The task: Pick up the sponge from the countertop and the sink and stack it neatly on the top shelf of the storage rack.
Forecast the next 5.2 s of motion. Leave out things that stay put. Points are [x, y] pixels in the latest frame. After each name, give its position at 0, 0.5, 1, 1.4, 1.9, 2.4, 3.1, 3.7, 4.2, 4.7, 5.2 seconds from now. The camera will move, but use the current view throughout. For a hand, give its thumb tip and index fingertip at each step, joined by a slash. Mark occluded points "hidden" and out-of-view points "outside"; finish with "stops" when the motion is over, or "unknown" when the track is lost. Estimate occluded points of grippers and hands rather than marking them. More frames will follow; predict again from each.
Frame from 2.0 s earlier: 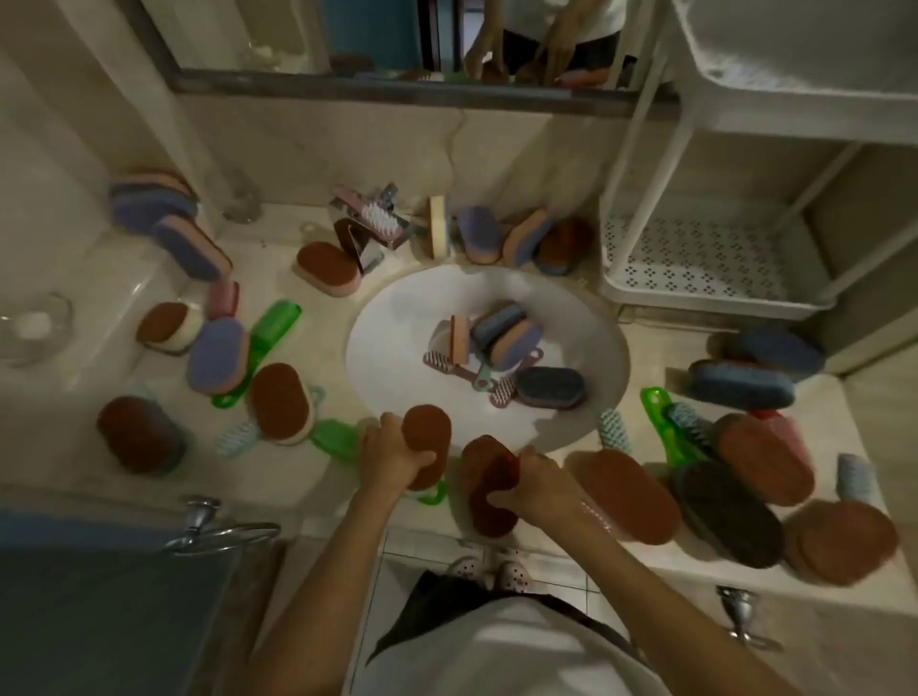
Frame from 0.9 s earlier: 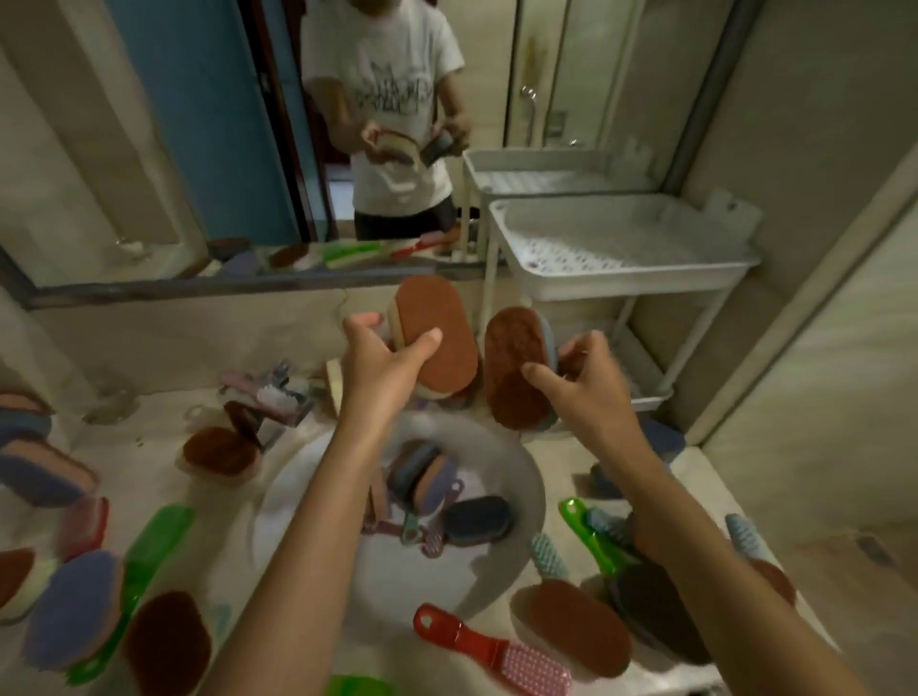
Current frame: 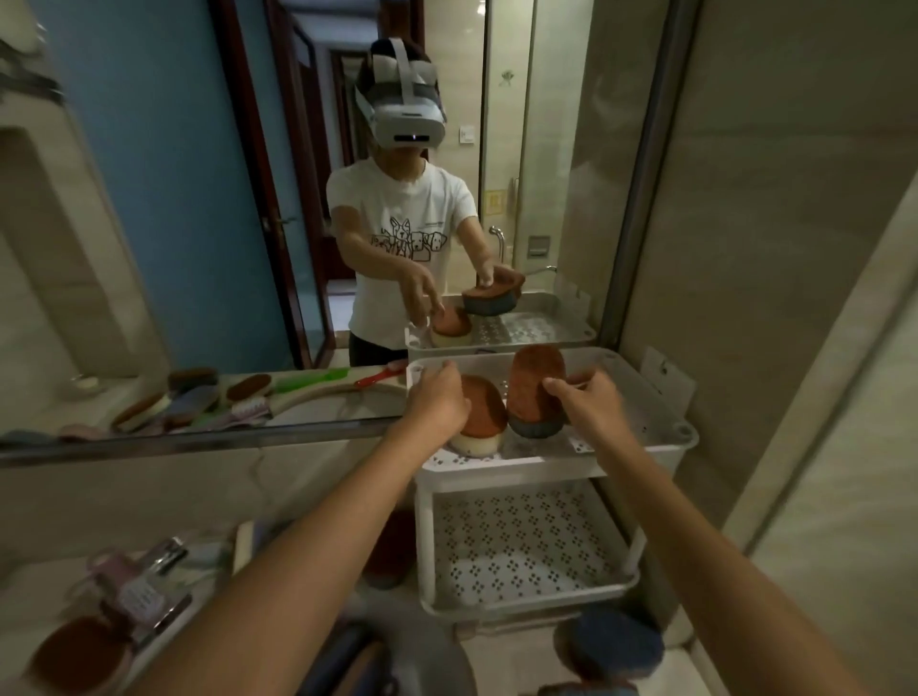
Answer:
yellow sponge with brown top: [478, 415] [452, 397] stops
blue sponge with brown top: [536, 390] [543, 399] [511, 384] [501, 389] [496, 386] [502, 394] stops
pink sponge with brown top: outside outside outside outside outside outside outside outside outside [486, 533] [459, 364]
blue sponge with brown and dark faces: outside outside outside outside outside outside outside outside outside [556, 527] [580, 370]
left hand: [467, 391]/[455, 363] [472, 424]/[466, 377] [467, 416]/[465, 369] [466, 414]/[464, 369] [467, 414]/[456, 362] [374, 508]/[384, 508] outside outside outside [454, 486]/[485, 475] [446, 336]/[456, 338]
right hand: [543, 373]/[561, 382] [551, 383]/[566, 381] [525, 369]/[531, 365] [500, 417]/[501, 372] [495, 415]/[495, 371] [451, 550]/[441, 512] outside outside outside [557, 530]/[537, 526] [587, 354]/[596, 352]

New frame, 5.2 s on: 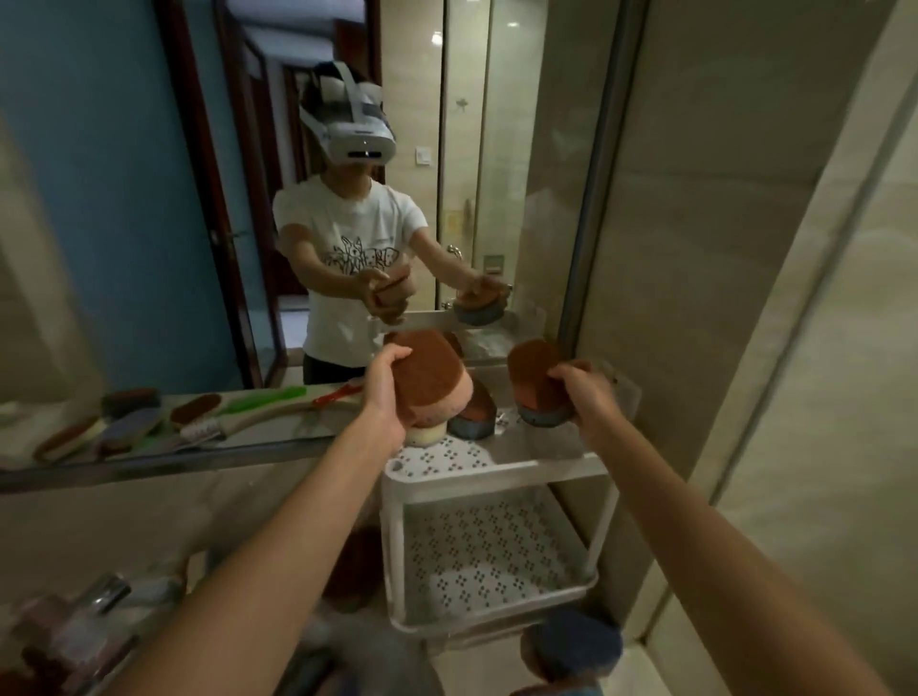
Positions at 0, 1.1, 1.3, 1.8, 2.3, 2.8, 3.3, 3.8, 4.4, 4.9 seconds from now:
pink sponge with brown top: [429, 377] [506, 358] [550, 362] [549, 384] [540, 388] [553, 386] stops
blue sponge with brown and dark faces: [539, 382] [511, 396] stops
left hand: [416, 351]/[425, 353] [497, 335]/[483, 338] [512, 353]/[514, 371] [528, 416]/[523, 381] [529, 416]/[521, 379] [513, 368]/[523, 364] outside outside outside [546, 676]/[536, 641]
right hand: [546, 367]/[554, 365] [501, 385]/[522, 357] [542, 370]/[559, 351] [542, 393]/[542, 371] [544, 409]/[544, 378] [561, 413]/[543, 393] outside outside outside outside

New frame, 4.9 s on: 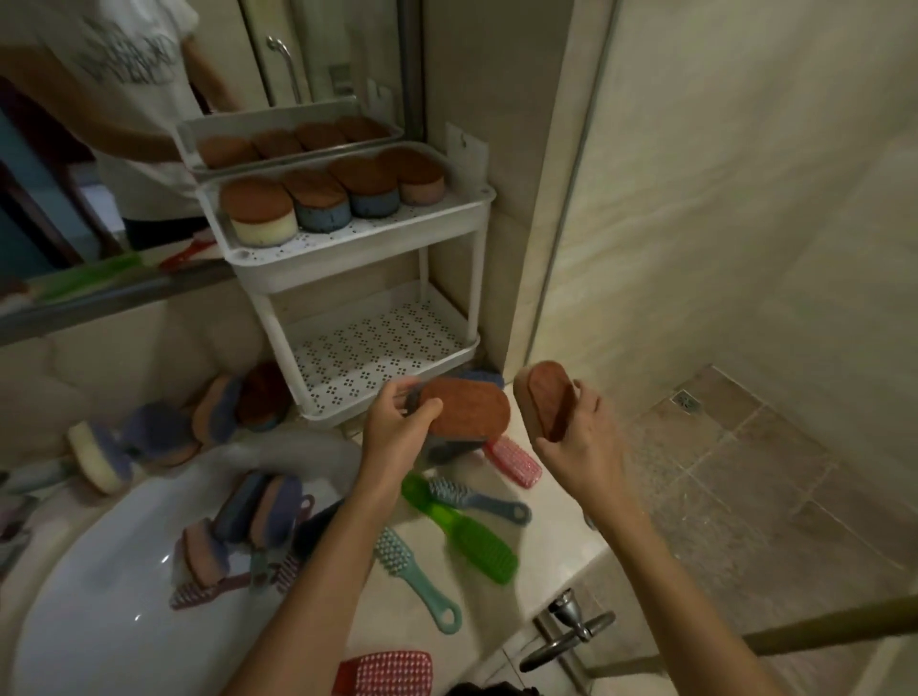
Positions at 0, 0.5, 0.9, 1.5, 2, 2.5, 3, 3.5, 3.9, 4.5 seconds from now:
blue sponge with brown top: [462, 409] [322, 153] [329, 216] [343, 222] [326, 228] stops
pink sponge with brown top: [545, 402] [439, 167] [398, 163] [412, 203] [431, 191] stops
blue sponge with brown top: [457, 428] [457, 428] [457, 428] [457, 428] [457, 428] [457, 428] [452, 444] [411, 428] [387, 431] [351, 328]
blue sponge with brown and blue faces: [483, 379] [483, 379] [483, 379] [483, 379] [483, 379] [483, 379] [483, 379] [483, 379] [461, 391] [433, 306]
left hand: [433, 396]/[422, 376] [283, 138]/[263, 104] [284, 198]/[277, 203] [297, 213]/[328, 206] [356, 278]/[367, 255] [393, 446]/[397, 437] [420, 456]/[421, 456] [402, 423]/[382, 432] [379, 421]/[361, 419] [350, 301]/[329, 283]
right hand: [534, 437]/[575, 381] [452, 213]/[470, 137] [420, 186]/[401, 126] [441, 219]/[394, 193] [437, 318]/[421, 296] [458, 400]/[455, 386] [469, 464]/[454, 427] [440, 423]/[433, 405] [466, 398]/[449, 367] [435, 331]/[452, 275]

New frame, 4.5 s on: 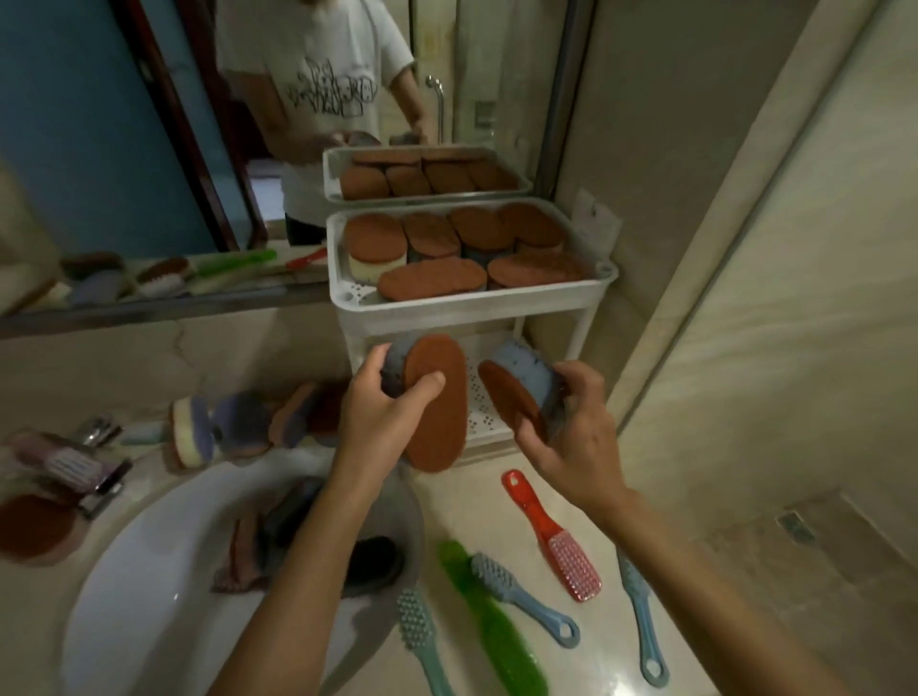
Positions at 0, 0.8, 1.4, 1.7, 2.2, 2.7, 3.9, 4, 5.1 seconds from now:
blue sponge with brown top: [429, 399] [370, 208] [377, 215] [377, 217] [375, 216] [378, 218] stops
blue sponge with brown and blue faces: [521, 387] [452, 213] [460, 217] [438, 199] [429, 203] stops
left hand: [435, 365]/[419, 341] [366, 171]/[343, 177] [355, 175]/[345, 190] [358, 192]/[342, 195] [358, 202]/[341, 189] [357, 202]/[358, 180] [81, 527]/[108, 524] [16, 608]/[48, 609] outside
right hand: [515, 416]/[549, 360] [463, 180]/[481, 183] [476, 187]/[494, 191] [455, 177]/[463, 181] [424, 185]/[443, 179] [420, 193]/[416, 184] [142, 471]/[116, 480] [88, 549]/[58, 560] outside

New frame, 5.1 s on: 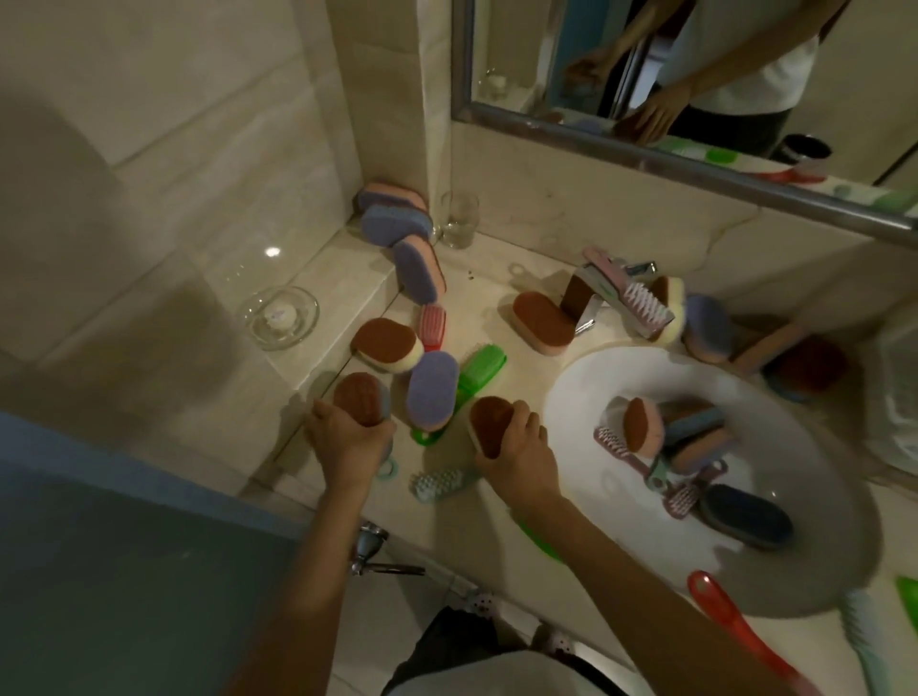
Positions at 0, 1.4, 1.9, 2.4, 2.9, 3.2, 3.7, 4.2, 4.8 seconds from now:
blue sponge with worn brown top: [361, 400] outside outside outside outside outside outside outside outside
yellow sponge with brown top: [492, 425] outside outside outside outside stops
left hand: [390, 422]/[324, 398] outside outside outside outside outside outside outside [621, 383]/[615, 399]
right hand: [474, 451]/[513, 402] outside outside outside outside outside outside outside [716, 387]/[690, 374]

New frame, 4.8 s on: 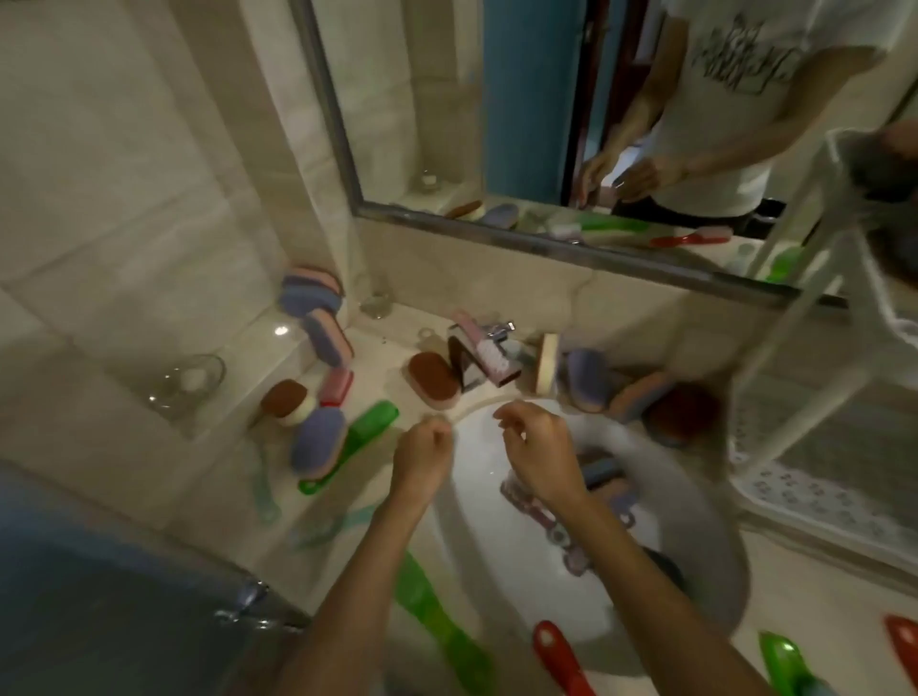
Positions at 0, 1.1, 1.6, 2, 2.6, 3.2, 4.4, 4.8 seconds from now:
yellow sponge with brown top: [288, 402] [241, 379] [356, 277] [734, 203] outside outside outside outside
pink sponge with purple and brown faces: [318, 442] [294, 414] [411, 306] outside outside outside outside outside
left hand: [442, 427]/[445, 443] [280, 392]/[296, 396] [410, 294]/[430, 300] [716, 231]/[732, 237] outside outside outside outside
right hand: [513, 427]/[497, 416] [312, 427]/[328, 430] [449, 324]/[464, 326] [861, 279]/outside outside outside outside outside

